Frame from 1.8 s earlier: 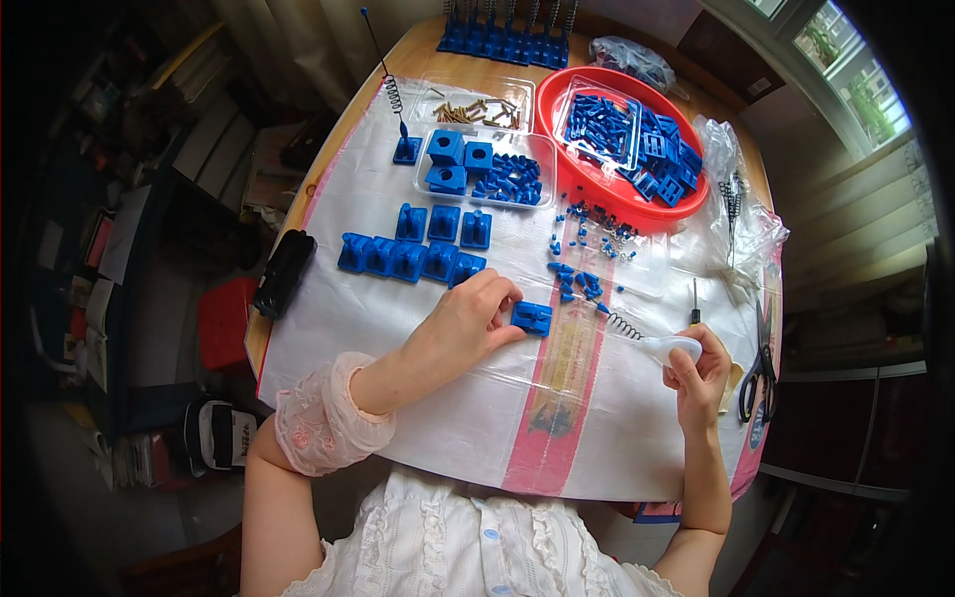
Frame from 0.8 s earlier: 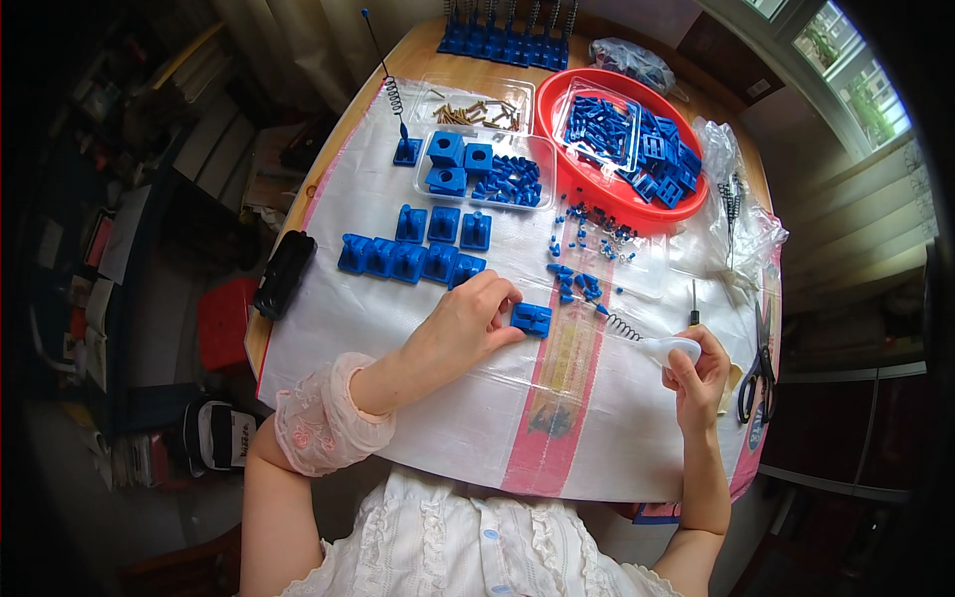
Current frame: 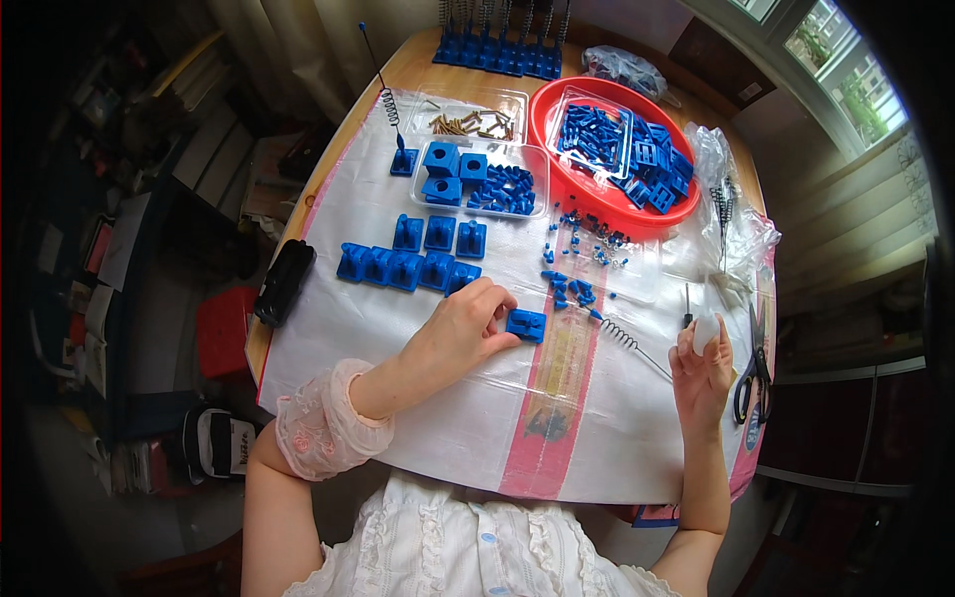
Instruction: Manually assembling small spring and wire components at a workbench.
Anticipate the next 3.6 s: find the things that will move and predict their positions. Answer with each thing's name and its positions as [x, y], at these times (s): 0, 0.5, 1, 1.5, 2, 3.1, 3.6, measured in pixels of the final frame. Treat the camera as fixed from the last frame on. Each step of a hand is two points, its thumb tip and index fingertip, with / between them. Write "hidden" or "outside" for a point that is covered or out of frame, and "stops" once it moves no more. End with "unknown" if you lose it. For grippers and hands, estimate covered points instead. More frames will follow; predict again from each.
white glue bottle: [706, 327] [770, 313] [728, 304] [694, 282] [682, 272] stops
coiled spring wire with blue tip: [630, 343] [630, 343] [630, 343] [630, 343] [630, 343] [630, 358] [630, 401]
left hand: [514, 342]/[511, 311] [511, 341]/[511, 310] [509, 342]/[509, 310] [509, 342]/[509, 310] [509, 342]/[508, 312] [531, 352]/[528, 334] [547, 387]/[559, 374]
right hand: [716, 338]/[702, 328] [763, 320]/[761, 297] [705, 310]/[715, 296] [680, 291]/[691, 285] [675, 286]/[683, 273] [603, 352]/[612, 349] [594, 403]/[597, 397]

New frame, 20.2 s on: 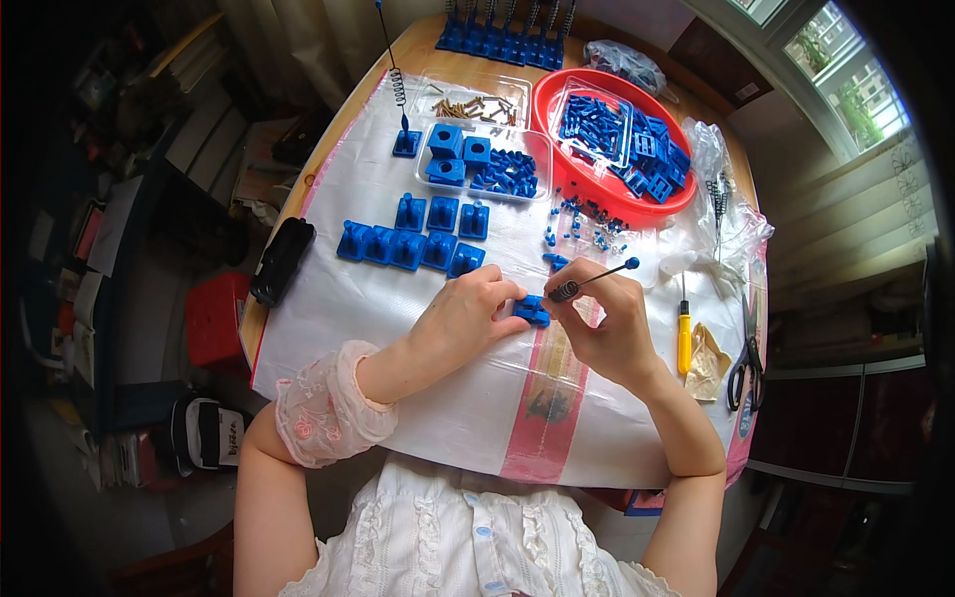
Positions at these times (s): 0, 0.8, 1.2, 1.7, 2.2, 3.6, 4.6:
left hand: [522, 327]/[523, 300] [523, 326]/[524, 298] [522, 326]/[523, 299] [527, 327]/[523, 300] [524, 328]/[524, 300] [546, 300]/[559, 263] [526, 312]/[553, 270]
right hand: [550, 304]/[553, 293] [550, 304]/[553, 293] [549, 303]/[554, 292] [552, 301]/[555, 290] [550, 304]/[553, 293] [548, 298]/[560, 286] [554, 295]/[552, 274]

